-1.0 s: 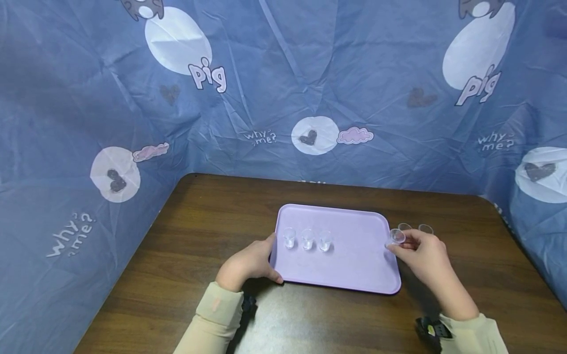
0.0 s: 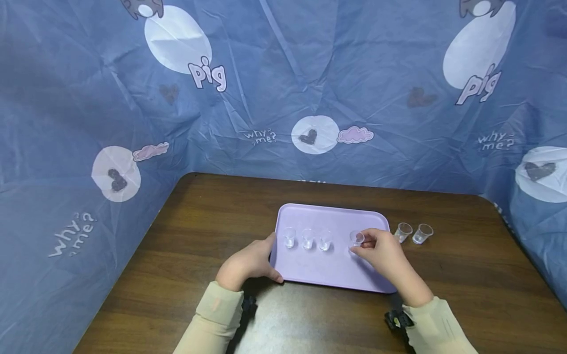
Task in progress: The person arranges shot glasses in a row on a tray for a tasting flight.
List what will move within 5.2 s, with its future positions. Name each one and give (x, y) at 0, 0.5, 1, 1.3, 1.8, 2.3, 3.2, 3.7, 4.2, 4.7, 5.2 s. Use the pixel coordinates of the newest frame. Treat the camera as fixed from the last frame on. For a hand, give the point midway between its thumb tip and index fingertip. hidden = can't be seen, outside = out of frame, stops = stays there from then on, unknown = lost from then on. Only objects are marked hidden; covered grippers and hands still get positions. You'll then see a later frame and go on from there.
clear shot glass: (356, 241) (346, 241) stops
right hand: (349, 241) (340, 241) (338, 242) (338, 242) (344, 243) (358, 237) (390, 228) (407, 223) (416, 221) (419, 225) (415, 229)

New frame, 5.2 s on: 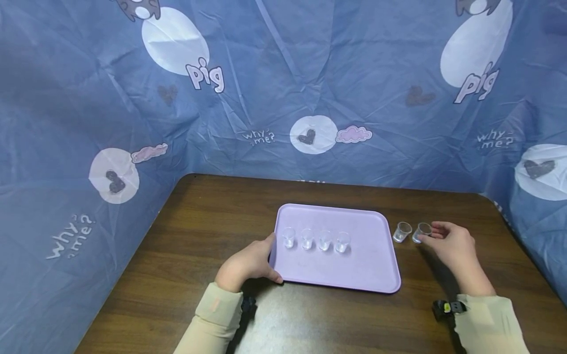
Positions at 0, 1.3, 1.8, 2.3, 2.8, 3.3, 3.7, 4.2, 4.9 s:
clear shot glass: (422, 232) (423, 232) (424, 227) (416, 223) (398, 228) (381, 236) (372, 238) (364, 243) (361, 246)
right hand: (414, 228) (413, 230) (415, 226) (406, 222) (388, 226) (371, 234) (364, 237) (357, 241) (355, 244)

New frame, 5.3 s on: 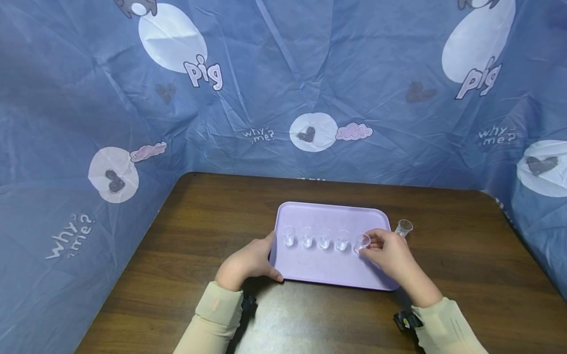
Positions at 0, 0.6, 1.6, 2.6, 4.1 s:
right hand: (355, 242) (365, 235) (396, 214) (397, 223) (393, 229)

